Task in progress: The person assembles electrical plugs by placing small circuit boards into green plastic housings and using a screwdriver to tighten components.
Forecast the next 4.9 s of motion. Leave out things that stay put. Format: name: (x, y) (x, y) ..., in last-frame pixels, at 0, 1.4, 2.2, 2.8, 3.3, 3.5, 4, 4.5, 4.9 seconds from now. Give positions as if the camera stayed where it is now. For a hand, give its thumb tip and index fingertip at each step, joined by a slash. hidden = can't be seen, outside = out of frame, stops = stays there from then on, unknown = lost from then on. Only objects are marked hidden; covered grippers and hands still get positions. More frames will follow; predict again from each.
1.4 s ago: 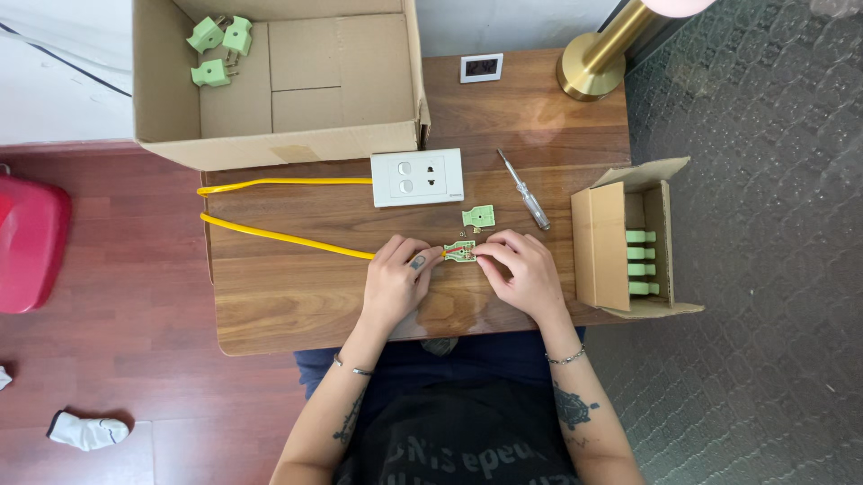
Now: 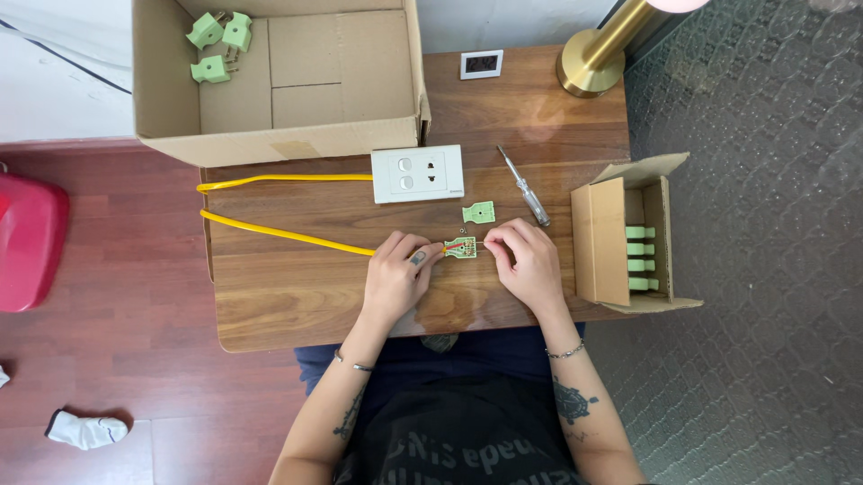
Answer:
green plug cover: (479, 213) (479, 213) (478, 213) (489, 220) (497, 217) (499, 215) (489, 228) (466, 249) (463, 249)
right hand: (487, 240)/(488, 243) (474, 251)/(474, 240) (499, 226)/(484, 212) (495, 227)/(496, 219) (504, 225)/(506, 209) (497, 226)/(511, 207) (484, 239)/(496, 217) (468, 258)/(468, 236) (464, 260)/(465, 240)

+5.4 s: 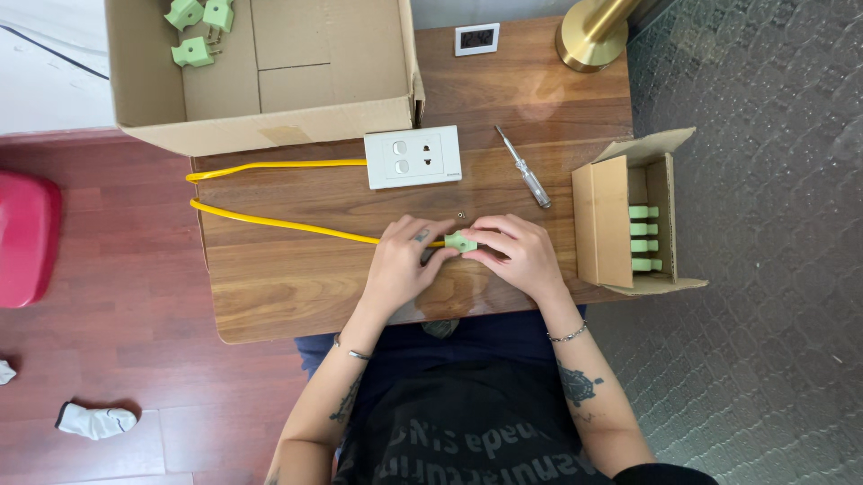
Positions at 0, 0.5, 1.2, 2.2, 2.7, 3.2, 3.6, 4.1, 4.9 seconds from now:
left hand: (455, 248)/(454, 226) (457, 242)/(459, 238) (455, 242)/(455, 249) (438, 222)/(446, 226) (441, 220)/(441, 217) (441, 221)/(441, 218) (457, 239)/(454, 232) (456, 243)/(456, 235) (453, 249)/(453, 249)

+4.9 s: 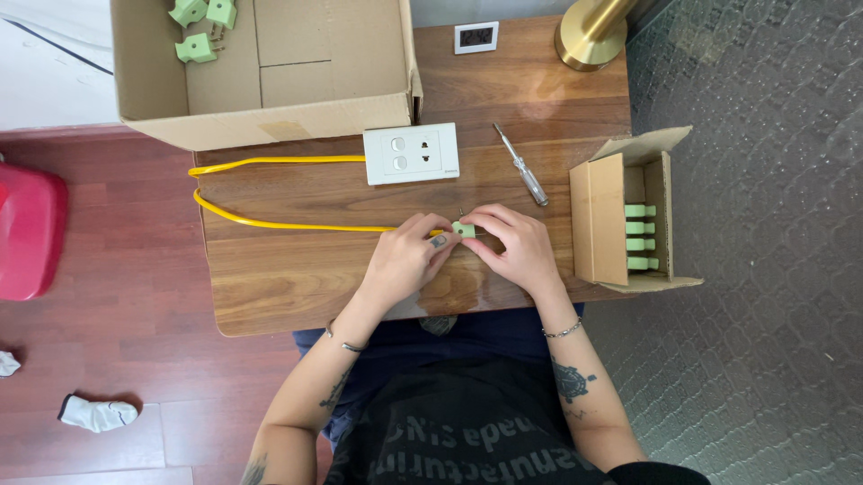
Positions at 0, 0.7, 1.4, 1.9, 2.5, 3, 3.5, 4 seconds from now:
green plug body with prongs: (464, 230) (463, 230) (461, 233) (464, 241) (447, 198) (448, 197) (451, 200) (452, 204)
green plug cover: (464, 230) (463, 230) (461, 233) (464, 241) (447, 198) (448, 197) (451, 200) (452, 204)
left hand: (448, 244)/(448, 244) (451, 244)/(452, 240) (449, 240)/(461, 236) (451, 246)/(457, 240) (441, 215)/(445, 204) (443, 215)/(443, 202) (447, 218)/(447, 207) (450, 223)/(452, 207)
right hand: (463, 237)/(463, 223) (463, 238)/(464, 224) (464, 243)/(463, 224) (467, 244)/(469, 224) (466, 219)/(467, 213) (464, 213)/(466, 213) (461, 208)/(466, 212) (453, 208)/(468, 208)

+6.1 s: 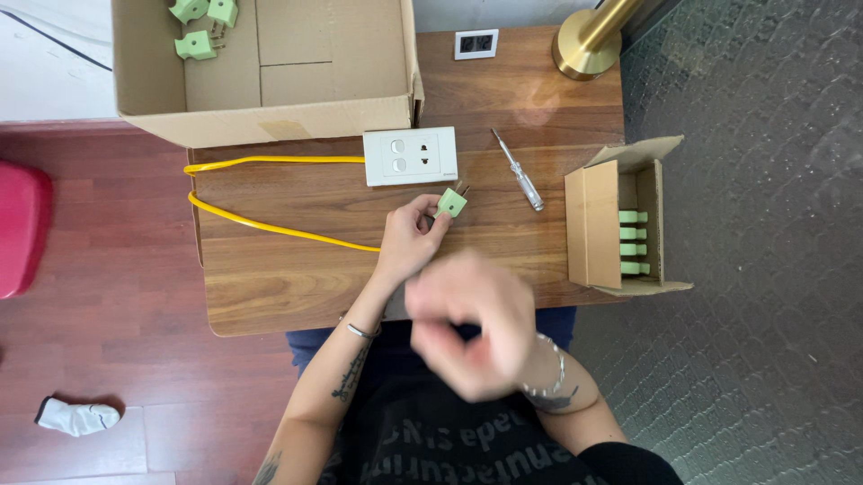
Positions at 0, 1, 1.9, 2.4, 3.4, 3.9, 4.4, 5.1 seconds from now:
clear-handled screwdriver: (518, 171) (521, 200) (489, 233) (486, 229) stops
right hand: (426, 324)/(415, 313) (521, 213)/(534, 214) (497, 240)/(502, 240) (499, 244)/(497, 230) (494, 236)/(494, 221) (496, 236)/(495, 220) (496, 236)/(494, 214) (493, 237)/(495, 233)

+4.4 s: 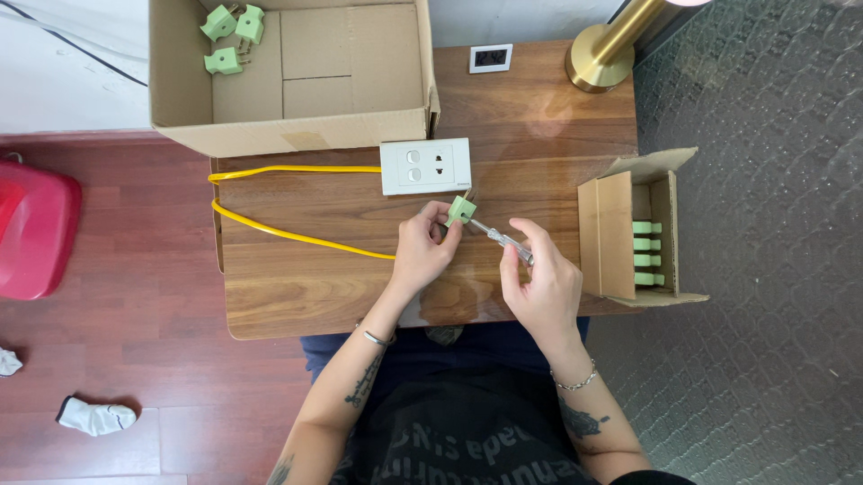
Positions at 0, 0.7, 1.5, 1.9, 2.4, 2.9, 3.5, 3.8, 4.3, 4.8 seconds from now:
right hand: (510, 246)/(509, 224) (507, 247)/(509, 242) (507, 245)/(511, 243) (500, 242)/(506, 243) (502, 243)/(506, 244) (504, 242)/(507, 240) (511, 244)/(514, 243) (507, 239)/(517, 246) (505, 247)/(508, 244) (501, 249)/(504, 245)

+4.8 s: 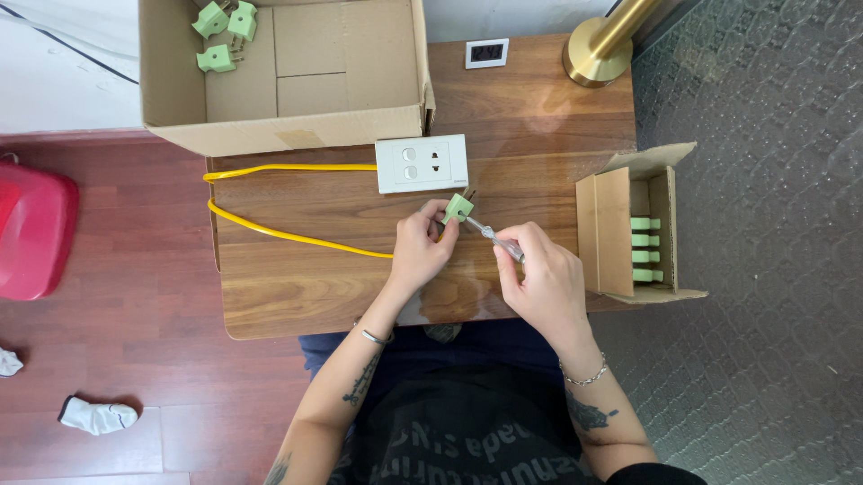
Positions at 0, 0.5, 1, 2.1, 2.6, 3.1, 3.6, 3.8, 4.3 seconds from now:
green plug body with prongs: (458, 207) (459, 208) (459, 208) (459, 208) (459, 208) (466, 210) (465, 191) (476, 157) (441, 156)
green plug cover: (458, 207) (459, 208) (459, 208) (459, 208) (459, 208) (466, 210) (465, 191) (476, 157) (441, 156)
yellow cable: (262, 230) (262, 230) (262, 230) (262, 231) (263, 229) (261, 232) (262, 216) (262, 197) (260, 186)
clear-handled screwdriver: (494, 236) (490, 235) (490, 234) (526, 184) stops
left hand: (454, 225)/(456, 213) (453, 224)/(457, 213) (453, 225)/(456, 214) (454, 224)/(456, 212) (454, 225)/(456, 212) (461, 229)/(459, 222) (450, 230)/(457, 226) (436, 220)/(443, 215) (423, 179)/(409, 157)
right hand: (497, 248)/(501, 243) (490, 242)/(499, 239) (486, 238)/(501, 239) (527, 198)/(538, 200) (525, 198)/(535, 190) (467, 227)/(456, 217) (465, 188)/(460, 181) (466, 161)/(471, 151) (434, 161)/(440, 147)

